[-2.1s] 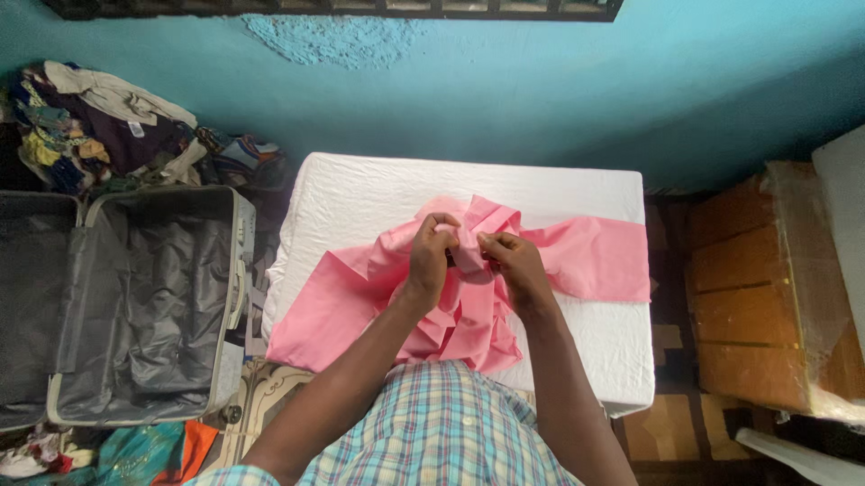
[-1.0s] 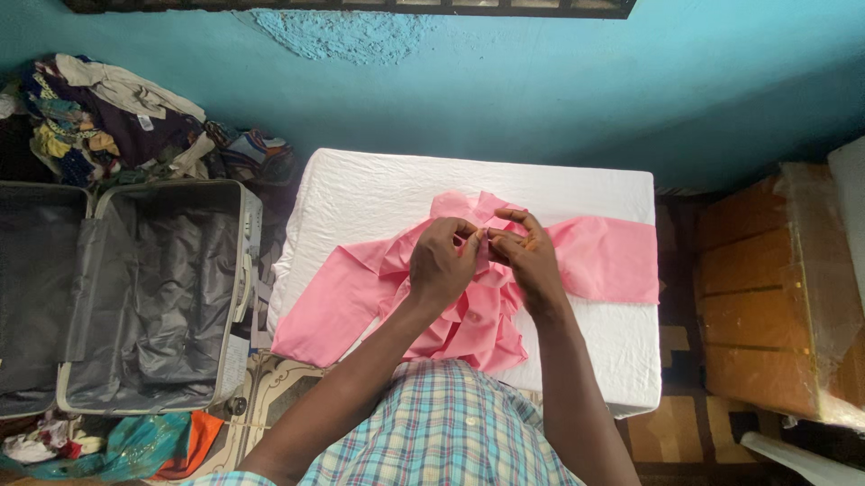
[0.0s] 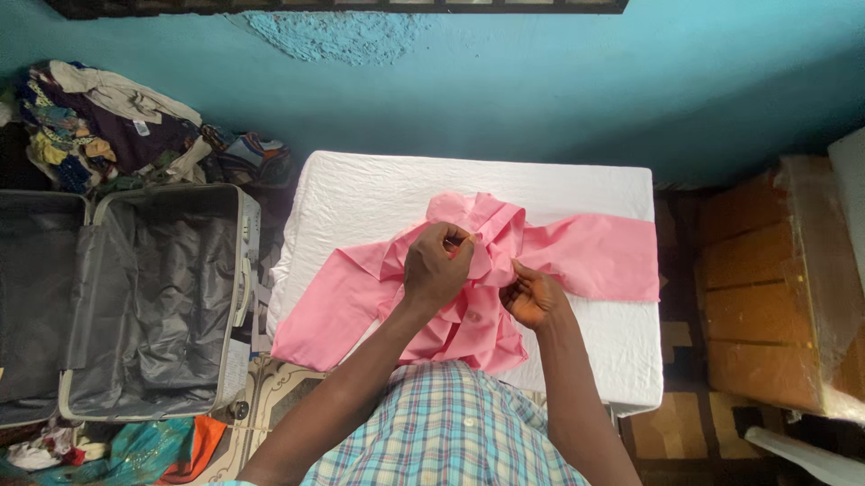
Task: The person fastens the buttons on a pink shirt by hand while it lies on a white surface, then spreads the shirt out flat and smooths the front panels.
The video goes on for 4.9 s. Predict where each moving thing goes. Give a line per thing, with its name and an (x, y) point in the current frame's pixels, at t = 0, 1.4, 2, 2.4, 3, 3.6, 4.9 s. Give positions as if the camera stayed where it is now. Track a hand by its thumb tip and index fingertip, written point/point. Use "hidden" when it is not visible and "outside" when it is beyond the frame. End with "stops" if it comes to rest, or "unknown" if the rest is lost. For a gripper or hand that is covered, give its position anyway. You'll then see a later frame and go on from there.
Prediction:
right hand: (517, 259)/(509, 263) (512, 249)/(514, 243) (485, 234)/(491, 235) (488, 232)/(495, 232) (497, 242)/(491, 242) (488, 251)/(486, 244) (488, 243)/(480, 250)

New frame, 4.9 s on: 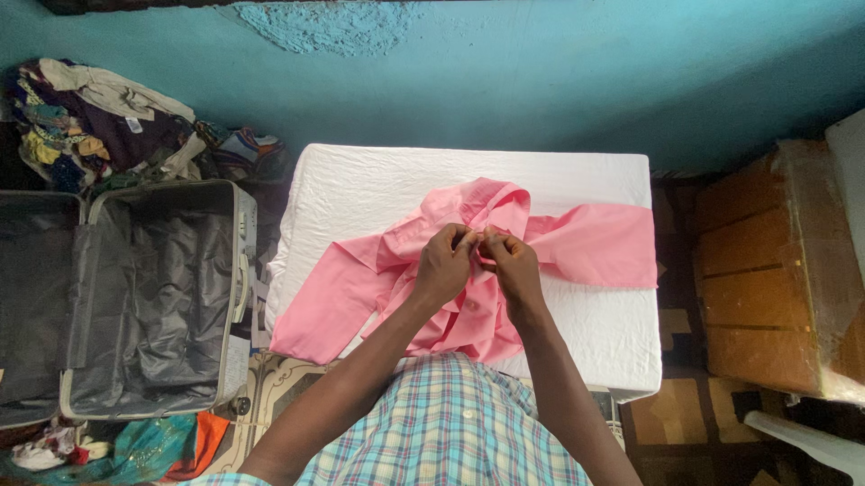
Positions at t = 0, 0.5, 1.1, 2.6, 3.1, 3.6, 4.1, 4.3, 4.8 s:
left hand: (473, 233)/(473, 240) (488, 252)/(483, 251) (473, 264)/(486, 247) (493, 236)/(488, 227) (482, 234)/(474, 235) (480, 235)/(474, 234) (479, 234)/(472, 234) (482, 230)/(475, 229) (478, 226)/(476, 226)
right hand: (487, 234)/(479, 242) (518, 240)/(517, 237) (518, 256)/(518, 255) (513, 232)/(500, 225) (542, 230)/(538, 230) (523, 240)/(517, 262) (508, 236)/(507, 240) (525, 221)/(525, 216) (493, 236)/(490, 225)

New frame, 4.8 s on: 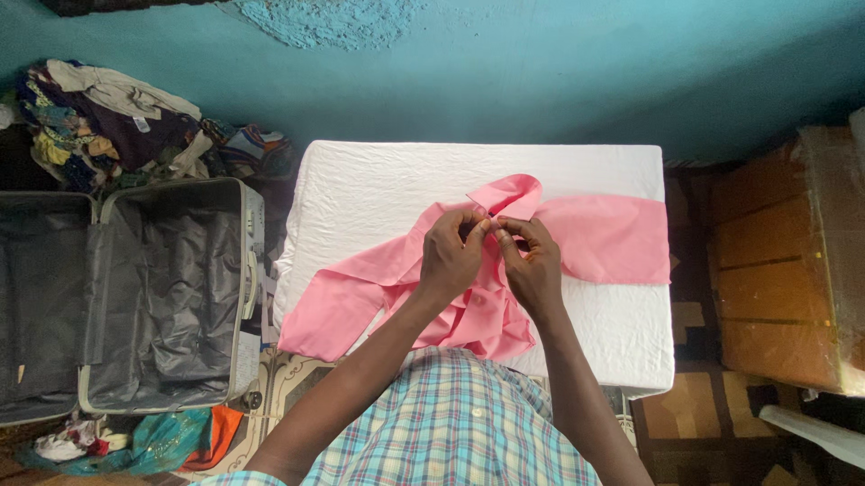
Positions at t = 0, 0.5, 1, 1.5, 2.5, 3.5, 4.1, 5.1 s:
left hand: (484, 222)/(482, 222) (484, 221)/(486, 225) (495, 227)/(493, 230) (485, 228)/(493, 228) (477, 229)/(487, 237) (484, 230)/(484, 232) (498, 292)/(490, 288) (469, 239)/(482, 253)
right hand: (499, 232)/(496, 221) (505, 237)/(492, 224) (495, 237)/(498, 227) (494, 237)/(500, 227) (485, 244)/(487, 231) (496, 239)/(510, 233) (529, 242)/(522, 239) (541, 230)/(523, 235)

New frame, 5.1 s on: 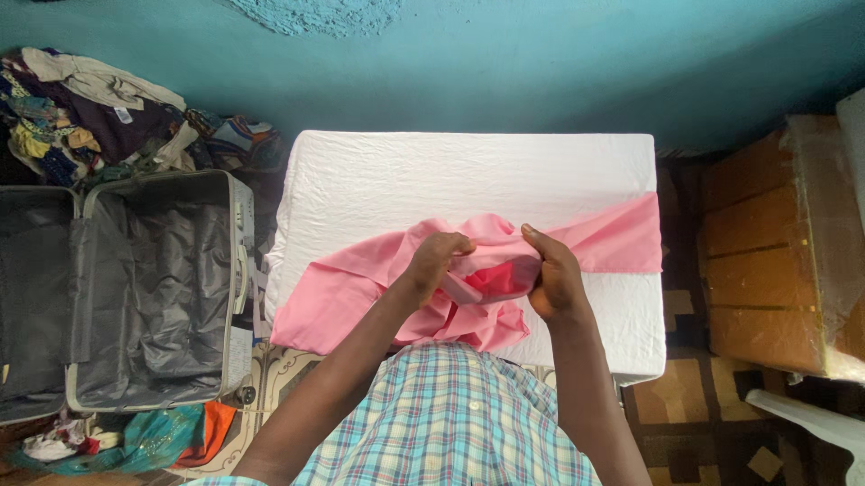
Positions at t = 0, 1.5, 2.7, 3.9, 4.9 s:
left hand: (461, 237)/(474, 250) (494, 228)/(497, 240) (486, 247)/(485, 254) (434, 232)/(446, 216) (449, 238)/(447, 231)
right hand: (533, 227)/(515, 232) (491, 261)/(500, 213) (562, 231)/(554, 193) (550, 275)/(550, 260) (574, 276)/(570, 268)

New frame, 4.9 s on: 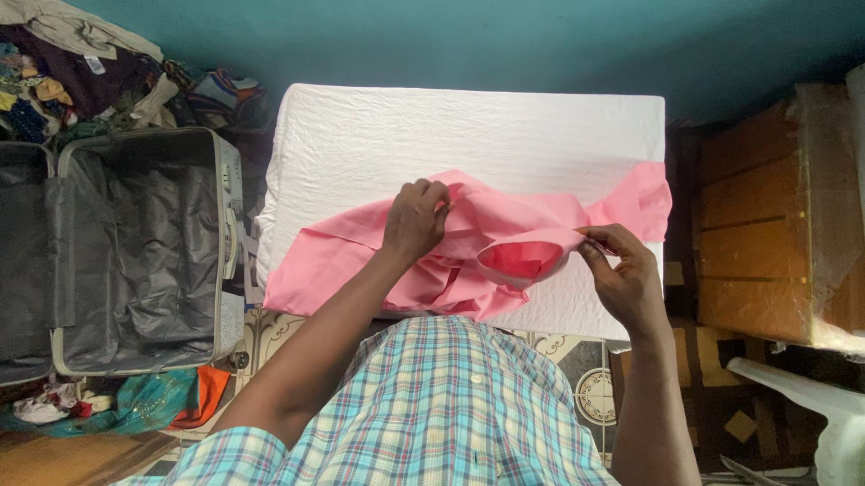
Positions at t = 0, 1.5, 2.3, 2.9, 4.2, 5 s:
pink button-up shirt: (462, 254) (451, 261) (462, 230) (711, 259) (492, 197) (438, 206)
left hand: (448, 205)/(446, 197) (370, 197)/(369, 198) (369, 104)/(358, 109) (696, 412)/(730, 378) (341, 275)/(341, 282) (346, 309)/(349, 319)
right hand: (578, 245)/(575, 236) (565, 227)/(565, 231) (657, 187)/(651, 180) (653, 180)/(653, 182) (363, 97)/(357, 77) (556, 286)/(570, 304)

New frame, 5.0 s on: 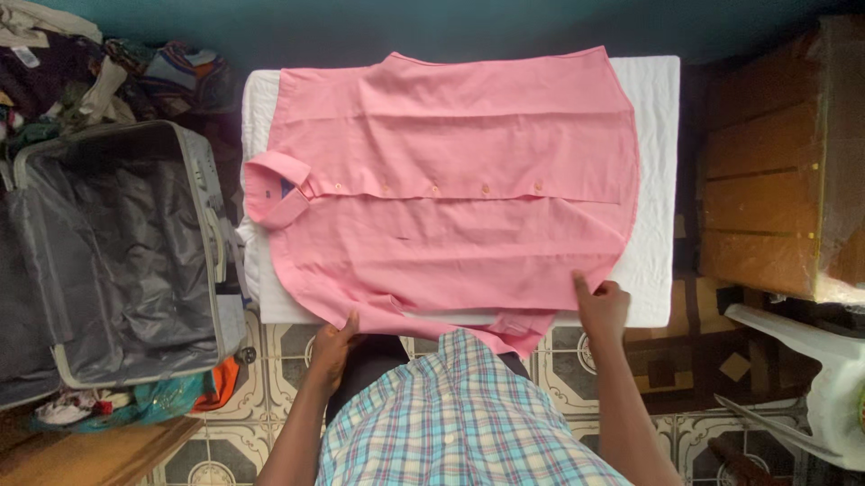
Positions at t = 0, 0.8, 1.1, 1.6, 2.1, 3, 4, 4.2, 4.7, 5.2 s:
pink button-up shirt: (446, 196) (481, 183) (476, 179) (470, 190) (463, 193) (464, 189) (477, 196) stops
left hand: (354, 315)/(359, 322) (335, 322)/(345, 321) (332, 328)/(316, 317) (331, 275)/(314, 280) (327, 276)/(326, 287) (424, 299)/(412, 274) stops
right hand: (577, 278)/(591, 296) (624, 291)/(642, 283) (631, 296)/(650, 287) (609, 305)/(617, 312) (626, 311)/(626, 309) (628, 214)/(637, 237) (656, 199)/(665, 189) (662, 215)/(667, 201) (626, 172)/(634, 168) (664, 187)/(678, 172)

